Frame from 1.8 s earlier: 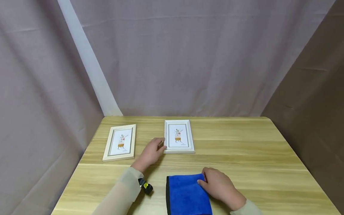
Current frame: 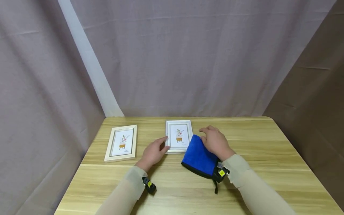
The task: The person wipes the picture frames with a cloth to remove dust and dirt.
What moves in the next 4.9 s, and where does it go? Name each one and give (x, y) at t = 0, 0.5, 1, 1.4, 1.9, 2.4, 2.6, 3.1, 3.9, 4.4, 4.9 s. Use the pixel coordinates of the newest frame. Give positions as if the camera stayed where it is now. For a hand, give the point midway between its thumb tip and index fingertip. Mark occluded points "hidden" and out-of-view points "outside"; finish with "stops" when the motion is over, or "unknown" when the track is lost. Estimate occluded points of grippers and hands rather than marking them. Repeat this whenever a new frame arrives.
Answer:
blue cloth with black trim: (200, 158) (200, 155) (199, 155) (198, 153) (197, 150) (196, 144) (196, 142) (195, 138) (194, 133) stops
right hand: (205, 134) (198, 150) (197, 150) (196, 147) (196, 144) (194, 139) (194, 138) (193, 134) (192, 128) stops

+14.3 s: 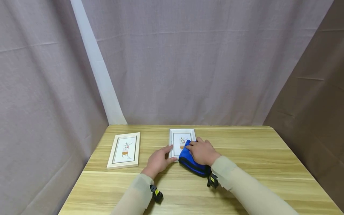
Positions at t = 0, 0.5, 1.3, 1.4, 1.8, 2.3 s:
blue cloth with black trim: (194, 158) (193, 153) (191, 147) stops
right hand: (193, 149) (192, 144) (191, 139) stops

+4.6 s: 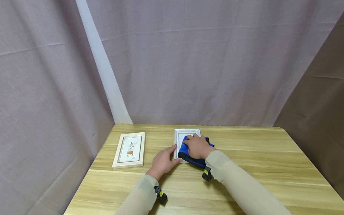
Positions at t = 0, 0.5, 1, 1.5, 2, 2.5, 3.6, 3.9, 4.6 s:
blue cloth with black trim: (195, 151) (196, 157) (197, 161) (197, 162) (195, 161) (195, 161) (193, 156) (192, 152) (191, 147)
right hand: (190, 145) (191, 149) (192, 152) (192, 153) (188, 154) (188, 155) (187, 150) (186, 147) (186, 142)

